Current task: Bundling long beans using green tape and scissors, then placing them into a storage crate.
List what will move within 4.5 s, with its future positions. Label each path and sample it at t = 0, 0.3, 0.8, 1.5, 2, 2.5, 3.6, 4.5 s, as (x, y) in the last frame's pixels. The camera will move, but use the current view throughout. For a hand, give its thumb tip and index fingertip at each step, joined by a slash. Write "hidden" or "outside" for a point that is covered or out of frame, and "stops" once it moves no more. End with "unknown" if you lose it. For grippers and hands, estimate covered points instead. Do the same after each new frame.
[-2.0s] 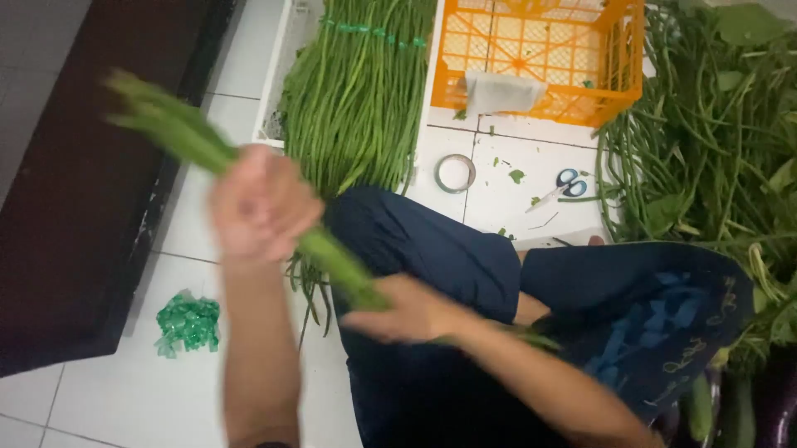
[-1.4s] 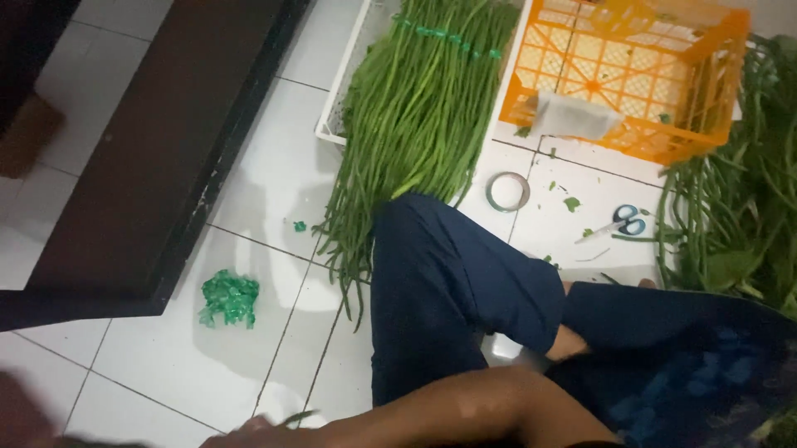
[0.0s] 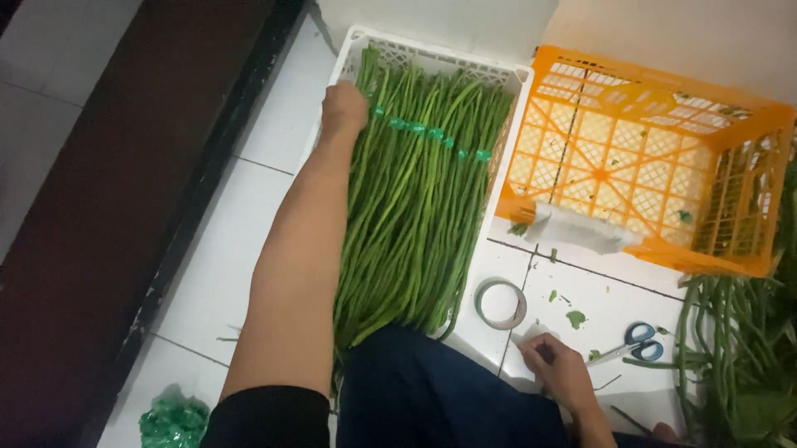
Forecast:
taped bundle of long beans: (350, 187) (350, 194) (311, 205) stops
left hand: (352, 101)/(354, 100) (359, 111)/(349, 106) (394, 116)/(383, 105) (478, 196)/(477, 173) (478, 193)/(477, 171) (479, 190)/(460, 163) (400, 166)/(373, 148) (406, 204)/(395, 186)

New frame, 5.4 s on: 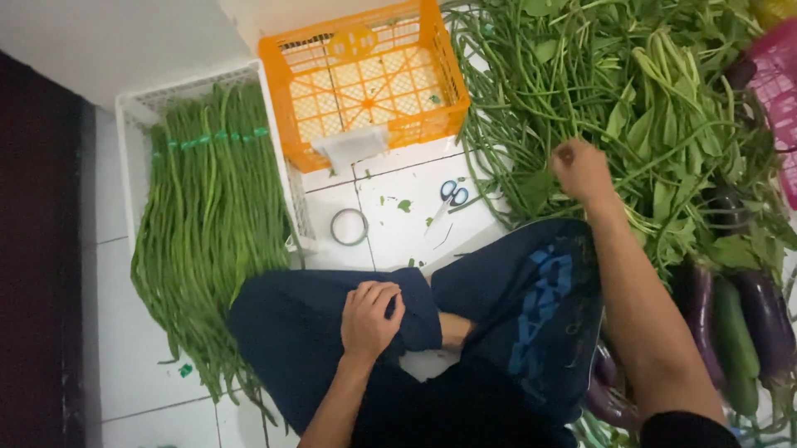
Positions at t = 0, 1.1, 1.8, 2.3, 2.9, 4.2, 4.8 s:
bunch of loose long beans: hidden hidden (593, 122) (614, 84) (441, 232) (295, 248) (392, 252)
left hand: (401, 295)/(399, 292) (399, 298)/(397, 288) (401, 292)/(400, 282) (423, 279)/(428, 274) (419, 209)/(438, 218) (274, 238)/(305, 235) (386, 231)/(398, 224)
right hand: (555, 159)/(559, 156) (572, 118)/(598, 114) (572, 127)/(589, 122) (604, 85)/(603, 58) (458, 244)/(461, 226) (517, 180)/(511, 168) (416, 288)/(409, 302)

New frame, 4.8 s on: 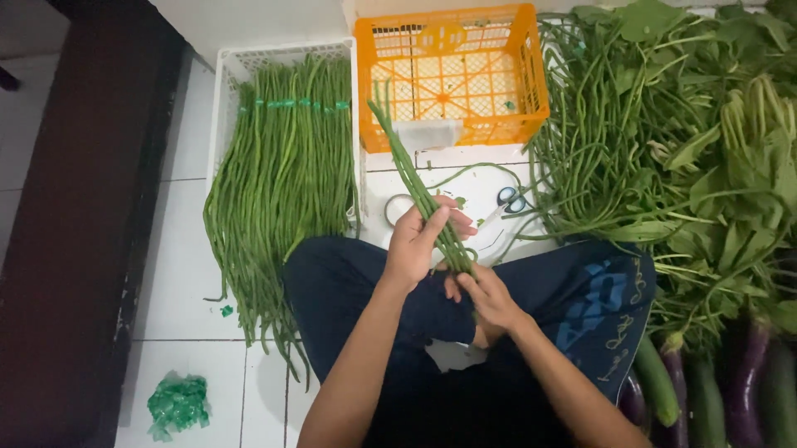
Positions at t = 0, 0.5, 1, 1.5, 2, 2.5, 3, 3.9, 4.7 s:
bunch of loose long beans: (442, 230) (448, 234) (458, 232) (468, 248) (427, 273) (473, 309) (461, 326) (463, 324) (464, 337)
handful of tangled long beans: hidden hidden hidden hidden hidden hidden hidden (641, 181) (541, 171)
left hand: (443, 207)/(454, 204) (460, 219)/(470, 207) (470, 240)/(480, 223) (463, 257)/(469, 238) (394, 223)/(392, 254) (389, 238)/(390, 272) (422, 249)/(413, 283) (425, 251)/(420, 281) (432, 243)/(446, 260)
right hand: (457, 270)/(446, 283) (484, 267)/(455, 251) (488, 233)/(469, 224) (471, 230)/(452, 277) (433, 294)/(456, 305) (646, 370)/(633, 343) (559, 235)/(565, 230) (660, 120)/(646, 138) (531, 223)/(529, 235)

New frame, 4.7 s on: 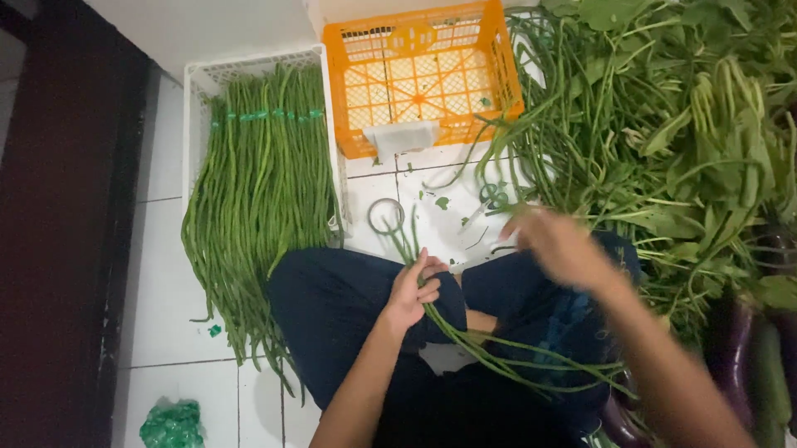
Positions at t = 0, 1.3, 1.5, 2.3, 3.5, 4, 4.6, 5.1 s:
bunch of loose long beans: (458, 339) (446, 332) (443, 330) (442, 322) (448, 329) stops
handful of tangled long beans: (523, 168) (454, 196) (453, 194) (442, 207) (442, 207) (443, 226) (528, 149) (486, 191)
large green leaf: hidden (526, 286) (526, 286) (500, 305) (476, 229) stops
left hand: (419, 246)/(435, 262) (402, 247)/(415, 249) (399, 249)/(414, 248) (374, 242)/(385, 233) (380, 244)/(397, 231) (369, 248)/(386, 234) (366, 247)/(381, 239) (391, 244)/(403, 235)
right hand: (516, 223)/(514, 234) (413, 274)/(409, 276) (409, 278)/(410, 287) (506, 267)/(512, 285) (673, 50)/(686, 42) (455, 282)/(437, 274) (551, 167)/(556, 161) (505, 213)/(507, 221)

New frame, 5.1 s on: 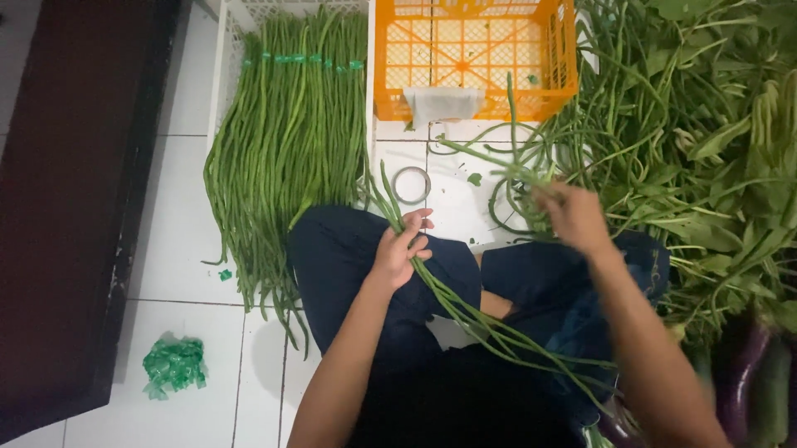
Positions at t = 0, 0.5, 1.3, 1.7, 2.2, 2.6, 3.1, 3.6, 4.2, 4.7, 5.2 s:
bunch of loose long beans: (458, 307) (455, 298) (450, 294) (446, 290) (443, 275) (480, 276) (486, 305) (467, 304) (468, 305) (471, 304) (475, 302)
handful of tangled long beans: (523, 174) (460, 252) hidden hidden hidden hidden hidden hidden hidden hidden hidden
single long bean: hidden hidden hidden hidden hidden (503, 183) (503, 183) (495, 189) (472, 179) (487, 258) (535, 263)
left hand: (414, 215)/(427, 209) (404, 209)/(419, 201) (412, 213)/(422, 211) (428, 214)/(423, 220) (355, 208)/(368, 244) (362, 213)/(373, 242) (414, 222)/(415, 242) (415, 217)/(414, 243) (420, 218)/(419, 239) (416, 218)/(429, 208) (407, 219)/(419, 214)
right hand: (538, 201)/(538, 209) (471, 269)/(465, 259) (446, 255)/(438, 241) (437, 261)/(430, 246) (457, 302)/(465, 293) (587, 306)/(598, 293) (583, 371)/(602, 366) (500, 237)/(508, 225) (457, 224)/(461, 224) (487, 263)/(483, 260) (561, 286)/(560, 257)

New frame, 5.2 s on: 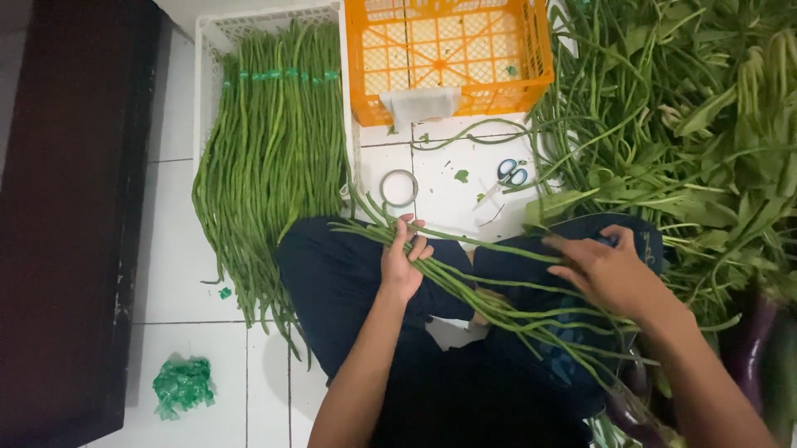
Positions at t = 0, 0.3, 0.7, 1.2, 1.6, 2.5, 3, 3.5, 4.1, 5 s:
bunch of loose long beans: (473, 299) (474, 294) (477, 291) (474, 286) (474, 287) (497, 293) (506, 304) (506, 305) (514, 310) (505, 291)
single long bean: (523, 254) (526, 260) (540, 249) (526, 276) hidden hidden hidden hidden hidden hidden
large green leaf: (554, 207) (575, 219) (713, 234) (679, 222) stops
left hand: (398, 222)/(409, 216) (391, 221)/(402, 214) (382, 216)/(393, 210) (393, 211)/(406, 206) (401, 202)/(415, 208) (447, 223)/(454, 244) (473, 227)/(477, 238) (475, 224)/(478, 232) (472, 226)/(468, 227) (457, 220)/(454, 211)
right hand: (556, 274)/(553, 245) (570, 285)/(567, 263) (659, 282)/(668, 278) (577, 273)/(587, 231) (429, 287)/(441, 284) (531, 310)/(548, 278) (454, 272)/(462, 270) (451, 261)/(476, 274) (468, 253)/(472, 264) (473, 244)/(472, 256)

